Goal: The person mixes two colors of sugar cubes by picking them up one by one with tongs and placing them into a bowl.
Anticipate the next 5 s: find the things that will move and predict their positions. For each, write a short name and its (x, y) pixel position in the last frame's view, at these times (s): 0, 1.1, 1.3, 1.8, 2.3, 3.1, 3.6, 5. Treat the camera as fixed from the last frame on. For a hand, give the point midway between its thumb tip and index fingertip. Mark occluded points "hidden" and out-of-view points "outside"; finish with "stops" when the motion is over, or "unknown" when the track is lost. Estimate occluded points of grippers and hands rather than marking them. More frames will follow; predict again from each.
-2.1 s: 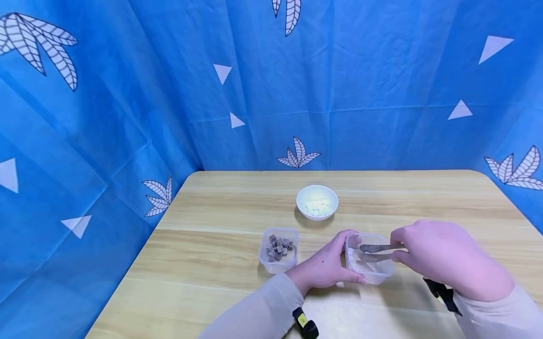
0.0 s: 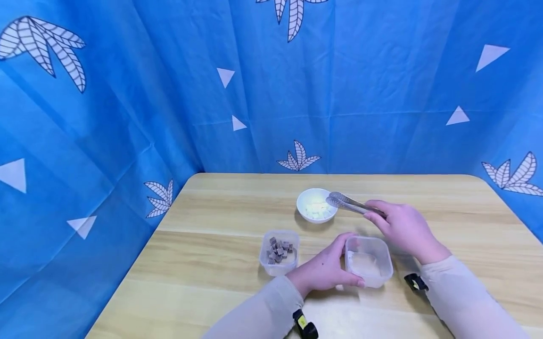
metal tongs: (355, 205) (366, 206) (364, 207) (344, 218) (329, 218) (300, 233) (292, 239) (292, 238)
left hand: (359, 258) (350, 255) (335, 262) (278, 240) (271, 243) (275, 251) stops
right hand: (361, 212) (374, 212) (372, 215) (353, 223) (336, 222) (307, 234) (298, 240) (300, 240)

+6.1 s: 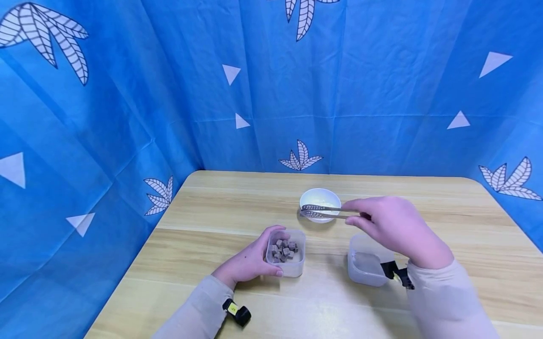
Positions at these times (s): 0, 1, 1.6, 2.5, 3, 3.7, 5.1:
metal tongs: (332, 212) (347, 206) (320, 223) (300, 243) (299, 245) (298, 248) (331, 215)
right hand: (341, 217) (355, 211) (326, 226) (307, 246) (304, 249) (303, 251) (337, 219)

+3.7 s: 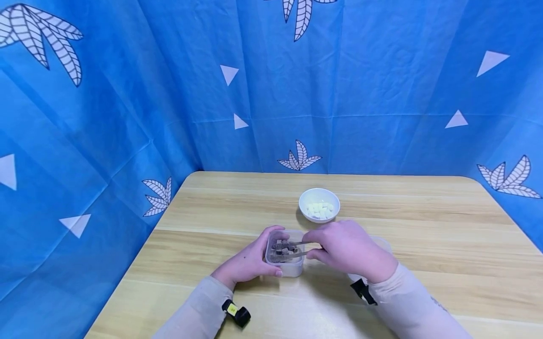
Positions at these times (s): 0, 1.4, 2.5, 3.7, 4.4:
metal tongs: (297, 249) (329, 215) (346, 210) (300, 241) (299, 243)
right hand: (302, 251) (336, 219) (352, 214) (309, 248) (309, 249)

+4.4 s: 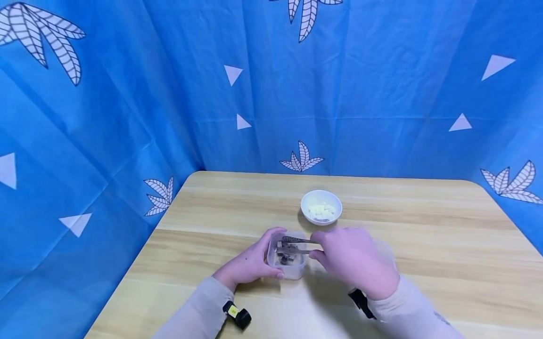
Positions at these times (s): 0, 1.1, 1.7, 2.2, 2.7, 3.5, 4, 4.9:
metal tongs: (301, 246) (322, 224) (347, 209) (335, 214) (334, 214) (307, 247) (300, 247) (323, 223)
brown sugar cube: hidden (297, 223) (323, 207) (315, 213) (314, 214) stops
right hand: (311, 252) (330, 231) (355, 216) (341, 220) (340, 221) (315, 251) (307, 254) (330, 229)

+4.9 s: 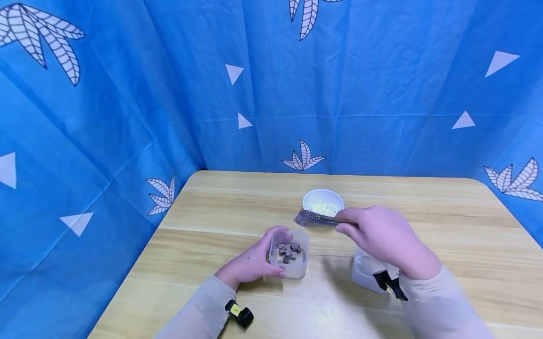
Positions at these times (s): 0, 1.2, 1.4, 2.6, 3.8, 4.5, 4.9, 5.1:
metal tongs: (324, 220) (341, 213) (339, 215) (302, 250) (335, 211) (354, 207) (349, 207) (342, 212)
brown sugar cube: hidden hidden hidden hidden (312, 210) (332, 209) (333, 216) (333, 216)
right hand: (332, 227) (349, 220) (345, 222) (311, 256) (344, 217) (361, 213) (360, 213) (350, 217)

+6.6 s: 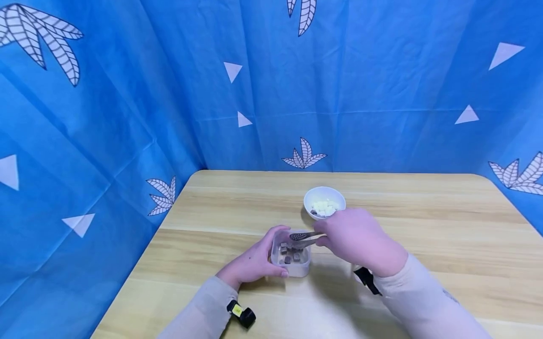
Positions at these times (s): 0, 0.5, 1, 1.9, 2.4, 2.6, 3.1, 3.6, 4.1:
metal tongs: (311, 239) (325, 219) (348, 202) (343, 205) (337, 207) (326, 222) (306, 244) stops
brown sugar cube: hidden (300, 220) (325, 201) (322, 207) stops
right hand: (317, 244) (334, 222) (354, 207) (348, 209) (342, 212) (334, 225) (315, 247) stops

